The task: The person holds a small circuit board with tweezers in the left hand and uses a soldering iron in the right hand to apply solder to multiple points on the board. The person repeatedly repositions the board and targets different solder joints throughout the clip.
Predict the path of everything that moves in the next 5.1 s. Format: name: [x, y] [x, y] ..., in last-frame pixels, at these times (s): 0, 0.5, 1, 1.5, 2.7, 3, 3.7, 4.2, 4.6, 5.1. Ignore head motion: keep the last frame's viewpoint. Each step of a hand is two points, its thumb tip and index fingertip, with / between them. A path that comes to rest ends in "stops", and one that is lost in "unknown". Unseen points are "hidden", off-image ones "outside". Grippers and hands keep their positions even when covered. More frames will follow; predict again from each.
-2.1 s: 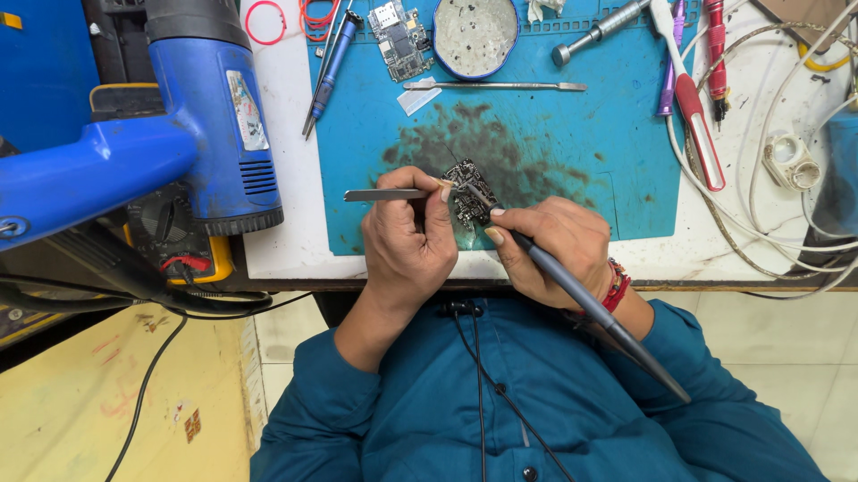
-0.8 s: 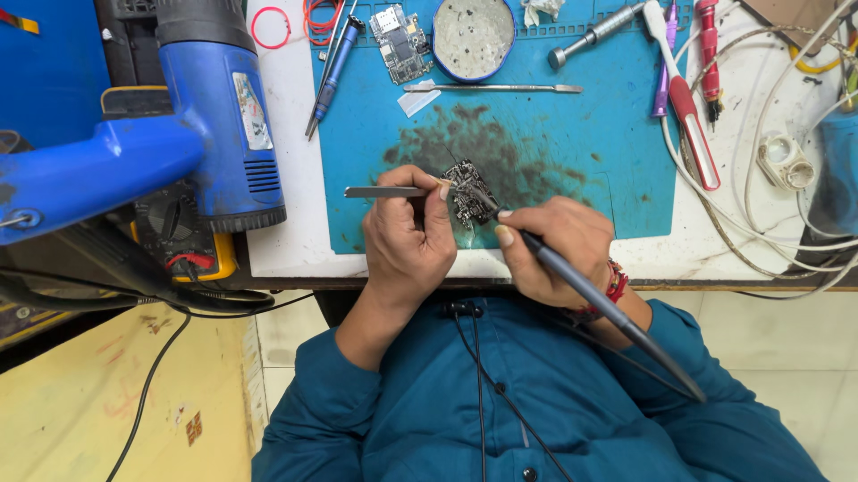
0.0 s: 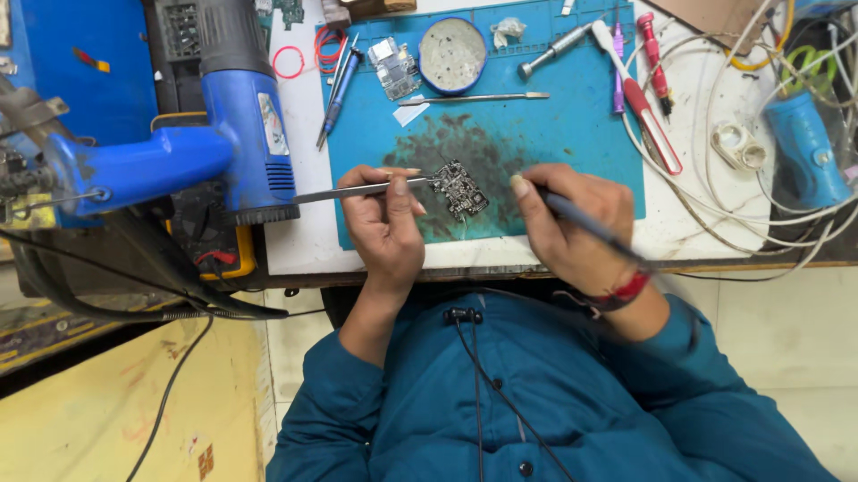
flat metal tweezers: [367, 189] [356, 195] [368, 202] [384, 211] [391, 212] stops
gray soldering iron: [574, 214] [491, 208] [497, 212] [538, 219] [548, 255] stops
left hand: [399, 182]/[383, 175] [382, 186]/[368, 181] [407, 195]/[388, 185] [433, 203]/[421, 197] [440, 204]/[425, 198] stops
right hand: [513, 188]/[518, 182] [475, 203]/[464, 159] [467, 208]/[470, 163] [501, 200]/[518, 175] [499, 232]/[507, 229] stops

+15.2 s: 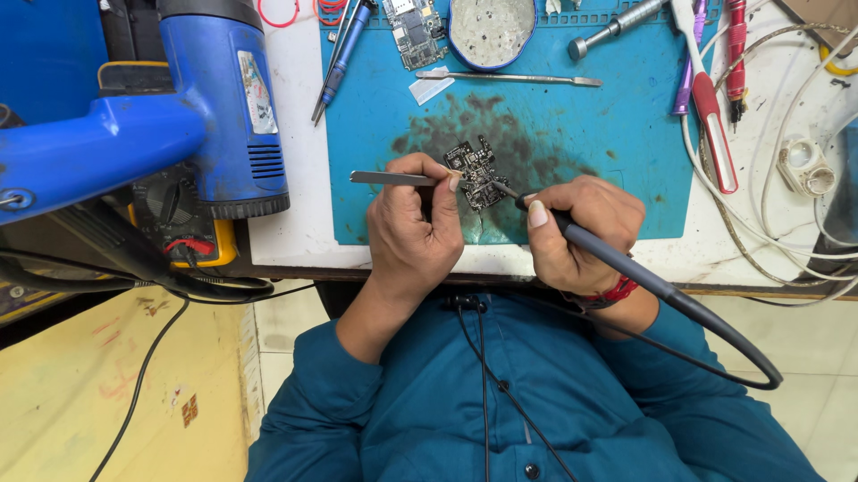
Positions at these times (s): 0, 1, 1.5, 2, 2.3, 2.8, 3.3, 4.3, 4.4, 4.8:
small black circuit board: [476, 175] [475, 174] [475, 174] [475, 174] [475, 171] [460, 167] [461, 158] [476, 171] stops
flat metal tweezers: [397, 178] [395, 178] [395, 178] [395, 181] [395, 180] [379, 204] [379, 177] [406, 190] stops
gray soldering iron: [583, 238] [576, 239] [577, 239] [584, 232] [561, 216] [507, 209] [550, 200] [572, 235] stops
left hand: [454, 175]/[437, 169] [452, 175]/[435, 169] [452, 175]/[436, 169] [454, 175]/[435, 168] [449, 173]/[431, 162] [417, 190]/[400, 179] [431, 168]/[417, 156] [455, 182]/[445, 175] stops
right hand: [535, 199]/[541, 204] [529, 200]/[535, 205] [530, 199]/[536, 205] [540, 194]/[549, 186] [517, 178]/[536, 156] [473, 202]/[479, 147] [511, 172]/[535, 137] [528, 203]/[536, 203] stops

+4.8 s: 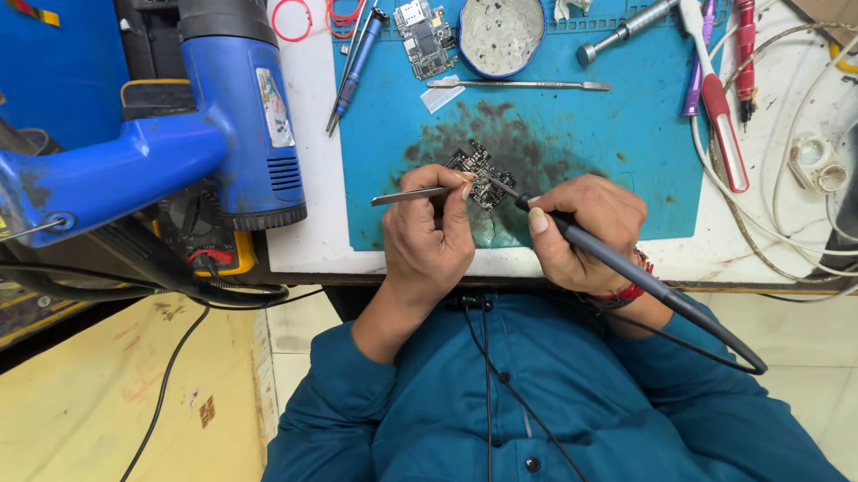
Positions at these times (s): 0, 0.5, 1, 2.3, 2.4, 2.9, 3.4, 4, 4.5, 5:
gray soldering iron: [578, 237] [576, 236] [579, 220] [579, 234] stops
right hand: [533, 206]/[545, 206] [534, 206]/[544, 207] [525, 201]/[552, 177] [536, 204]/[546, 207] stops

